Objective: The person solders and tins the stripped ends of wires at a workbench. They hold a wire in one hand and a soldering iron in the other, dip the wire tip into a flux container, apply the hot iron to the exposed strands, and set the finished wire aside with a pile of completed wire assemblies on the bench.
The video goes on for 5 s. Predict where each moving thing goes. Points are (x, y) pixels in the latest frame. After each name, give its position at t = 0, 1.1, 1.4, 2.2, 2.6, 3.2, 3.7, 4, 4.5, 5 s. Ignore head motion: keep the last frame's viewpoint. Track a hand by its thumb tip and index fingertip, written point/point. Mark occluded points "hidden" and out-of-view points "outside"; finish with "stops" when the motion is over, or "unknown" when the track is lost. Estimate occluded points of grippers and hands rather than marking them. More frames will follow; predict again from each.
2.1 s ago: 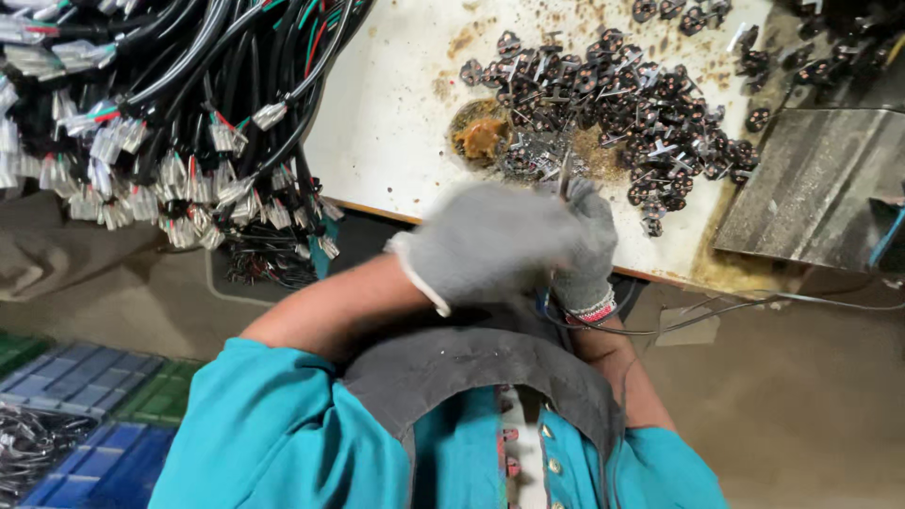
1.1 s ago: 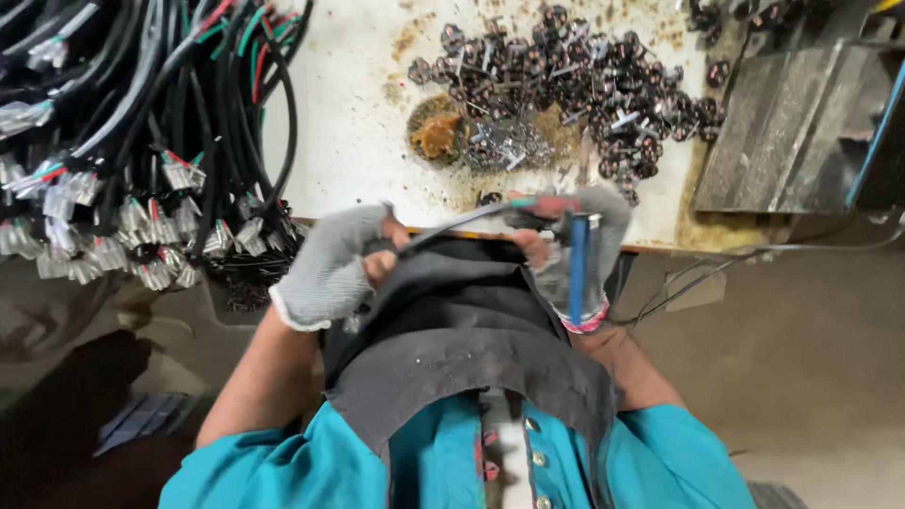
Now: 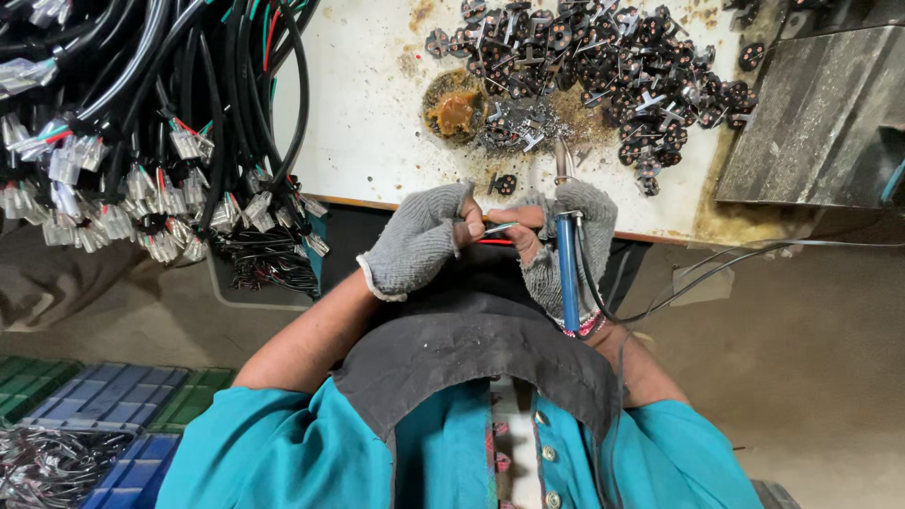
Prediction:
blue-handled soldering iron: (566, 235) (568, 224) (564, 226) (550, 209) (543, 208) (552, 248) (538, 264) (537, 264) (528, 262) (539, 266)
black cable with red and green wires: (470, 230) (462, 224) (460, 221) (389, 136) (383, 143) (462, 210) (466, 212) stops
small round black switch contact plate: (503, 184) (503, 184) (503, 184) (505, 184) (501, 184) (485, 195) stops
left hand: (469, 232)/(469, 232) (486, 236)/(479, 226) (485, 234)/(473, 221) (428, 132)/(412, 134) (417, 140)/(402, 142) (468, 211)/(470, 206) (474, 203)/(467, 205) stops
right hand: (518, 237)/(519, 230) (501, 225)/(510, 219) (500, 222)/(509, 218) (521, 201)/(515, 166) (501, 202)/(512, 177) (525, 256)/(540, 202) (512, 248)/(515, 237) (514, 248)/(516, 231) (507, 248)/(502, 237) (516, 256)/(515, 240)

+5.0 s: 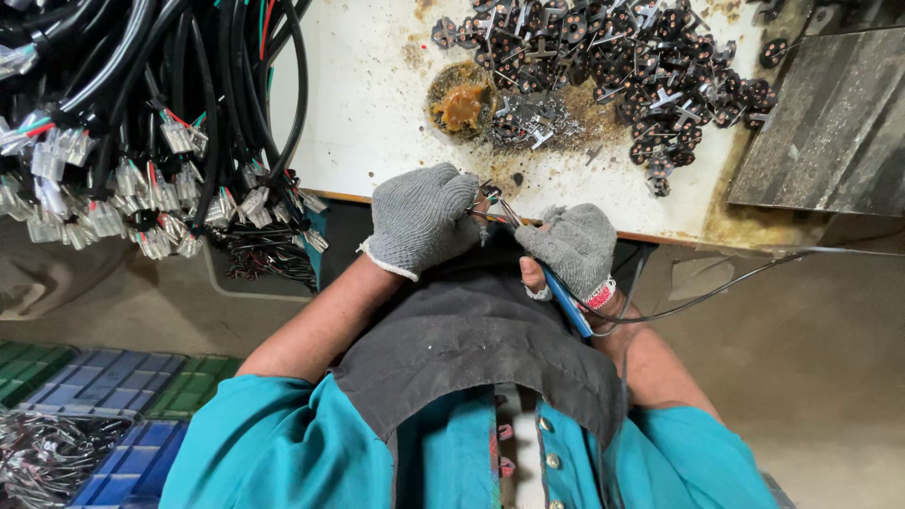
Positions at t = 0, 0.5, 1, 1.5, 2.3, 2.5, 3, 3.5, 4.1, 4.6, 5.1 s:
blue-handled soldering iron: (543, 266) (534, 264) (545, 263) (562, 218) (570, 220) (569, 221) (574, 216) (579, 220) (568, 221) (571, 215) (565, 212)
left hand: (480, 202)/(467, 206) (481, 208)/(467, 205) (477, 211)/(469, 204) (477, 211)/(469, 205) (483, 211)/(469, 202) (482, 218)/(475, 204) (486, 233)/(481, 230) (484, 212)/(481, 206) (488, 207)/(485, 207) (485, 227)/(481, 214) (479, 227)/(473, 219)
right hand: (520, 255)/(520, 239) (515, 254)/(509, 244) (517, 250)/(526, 235) (526, 204)/(552, 177) (503, 224)/(523, 209) (502, 219)/(518, 215) (511, 218)/(524, 207) (512, 222)/(550, 201) (497, 217)/(510, 207) (503, 216)/(528, 205) (497, 221)/(514, 218)

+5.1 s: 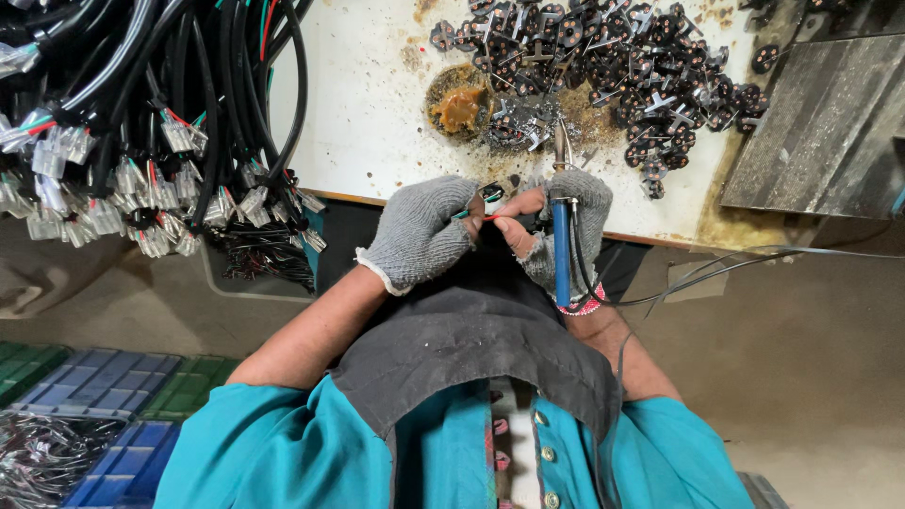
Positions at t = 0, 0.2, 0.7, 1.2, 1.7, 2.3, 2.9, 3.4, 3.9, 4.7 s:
blue-handled soldering iron: (560, 213) (559, 213) (564, 219) (559, 219) (549, 205) (547, 212) (555, 207) (544, 219) (550, 240) (522, 217)
black cable with red and green wires: (464, 215) (463, 216) (468, 212) (468, 219) (372, 117) (385, 111) (384, 111) (362, 159) (448, 237) (452, 201)
small round black switch contact plate: (492, 192) (495, 193) (489, 175) (492, 181) (376, 48) (400, 57) (397, 56) (351, 80) (489, 215) (471, 191)
left hand: (476, 228)/(469, 220) (476, 229)/(476, 218) (489, 224)/(477, 216) (488, 224)/(469, 221) (399, 124)/(385, 122) (418, 114)/(403, 112) (413, 115)/(400, 113) (396, 137)/(382, 149) (469, 268)/(458, 259) (457, 211)/(452, 198)
right hand: (494, 223)/(510, 219) (498, 221)/(523, 205) (500, 218)/(519, 217) (505, 224)/(549, 195) (506, 190)/(522, 189) (501, 196)/(508, 190) (508, 193)/(515, 188) (500, 201)/(508, 194) (480, 229)/(499, 209) (478, 209)/(483, 183)

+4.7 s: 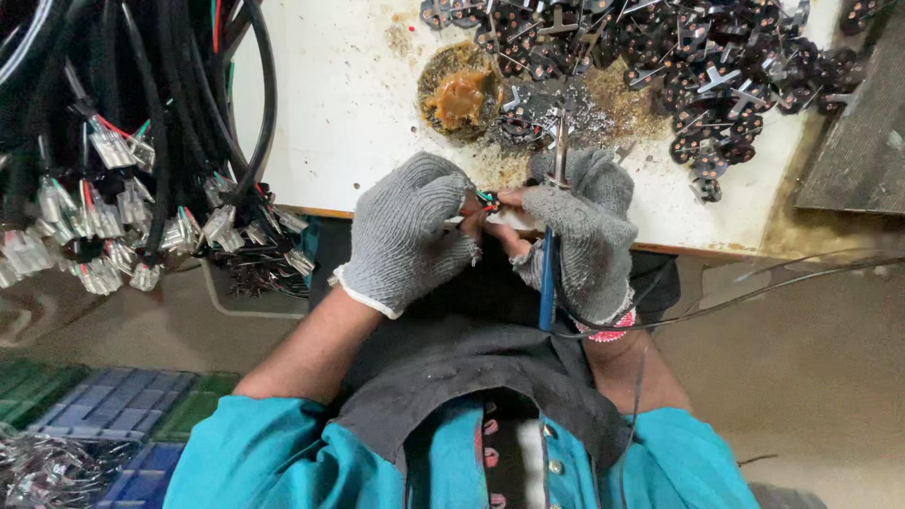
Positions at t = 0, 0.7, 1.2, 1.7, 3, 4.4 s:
blue-handled soldering iron: (553, 230) (560, 273) (564, 289) (559, 292) (559, 292) (597, 222)
black cable with red and green wires: (467, 213) (477, 207) stops
right hand: (498, 221)/(503, 191) (519, 288)/(540, 234) (536, 272)/(536, 246) (537, 282)/(537, 256) (536, 277)/(531, 257) (541, 202)/(579, 184)

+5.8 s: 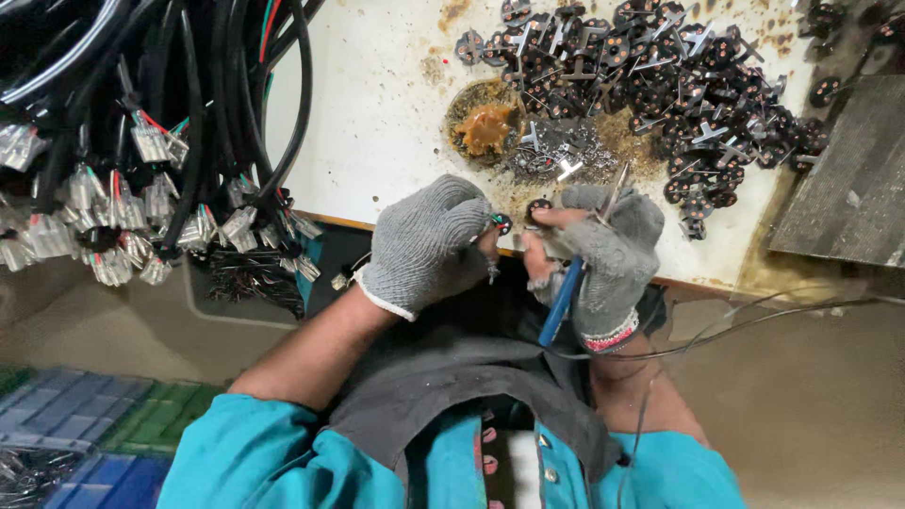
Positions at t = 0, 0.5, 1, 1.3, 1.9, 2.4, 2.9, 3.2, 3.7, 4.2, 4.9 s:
blue-handled soldering iron: (581, 257) (587, 271) (562, 256) (565, 251) (578, 273) (630, 304) (590, 298) (597, 323) (584, 303) (581, 297) (583, 289)
black cable with red and green wires: (484, 226) (461, 263) hidden hidden hidden hidden hidden hidden hidden hidden hidden
black cable with red and green wires: (305, 96) (305, 96) (305, 96) (305, 96) (269, 242) (457, 296) (488, 295) (472, 300) (478, 311) (475, 292) (471, 291)
small round black switch contact plate: (501, 223) (533, 241) hidden hidden hidden hidden hidden hidden hidden hidden hidden
left hand: (488, 234)/(481, 226) (464, 278)/(468, 231) (570, 349)/(648, 305) (409, 200)/(393, 165) (264, 218)/(272, 205) (416, 309)/(421, 306) (495, 290)/(486, 282) (486, 281)/(477, 286) (492, 313)/(484, 297) (479, 291)/(472, 290) (479, 297)/(469, 281)
right hand: (529, 236)/(543, 212) (513, 249)/(544, 241) (562, 225)/(556, 196) (531, 227)/(534, 204) (517, 233)/(553, 228) (546, 287)/(551, 269) (513, 292)/(518, 280) (526, 317)/(521, 307) (505, 305)/(520, 288) (510, 284)/(514, 289) (511, 282)/(537, 266)

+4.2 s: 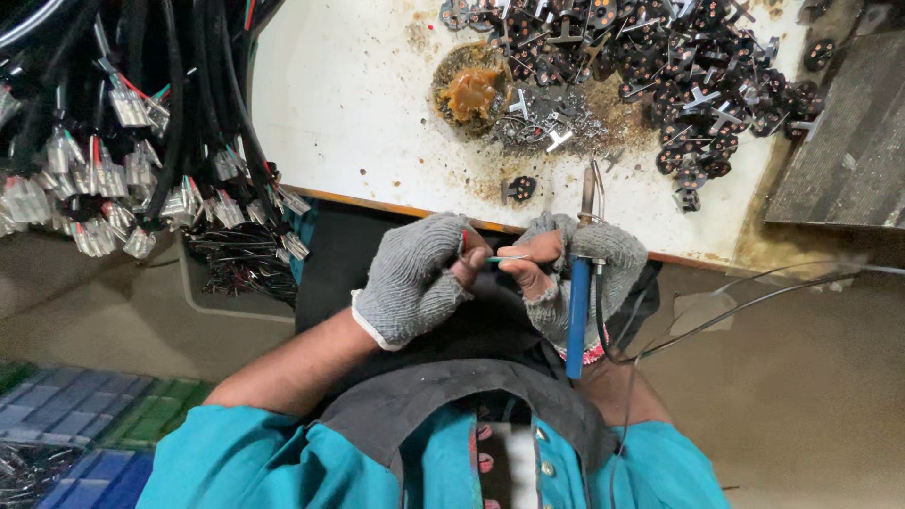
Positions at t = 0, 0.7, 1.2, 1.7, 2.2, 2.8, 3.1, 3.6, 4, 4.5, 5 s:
blue-handled soldering iron: (581, 269) (583, 260) (585, 259) (587, 223) (566, 231) (566, 271) (561, 285) (555, 293) (548, 289) (561, 296) (553, 294)
black cable with red and green wires: (471, 257) (467, 257) (463, 262) (394, 114) (385, 133) (464, 216) (472, 217) stops
small round black switch contact plate: (520, 188) (520, 188) (520, 188) (523, 188) (512, 199) (502, 200) stops
left hand: (477, 263)/(469, 263) (476, 271)/(467, 255) (489, 272)/(475, 263) (434, 118)/(416, 117) (427, 132)/(408, 135) (480, 235)/(472, 212) (477, 238)/(470, 213) (488, 230)/(472, 210) (487, 234)/(473, 208) (487, 231)/(482, 200) (486, 232)/(486, 193)
right hand: (509, 257)/(513, 262) (509, 254)/(535, 238) (507, 258)/(515, 251) (542, 201)/(551, 183) (506, 220)/(532, 197) (530, 295)/(544, 243) (530, 281)/(533, 257) (529, 278)/(527, 258) (521, 281)/(525, 262) (529, 284)/(534, 264) (526, 277)/(527, 264)

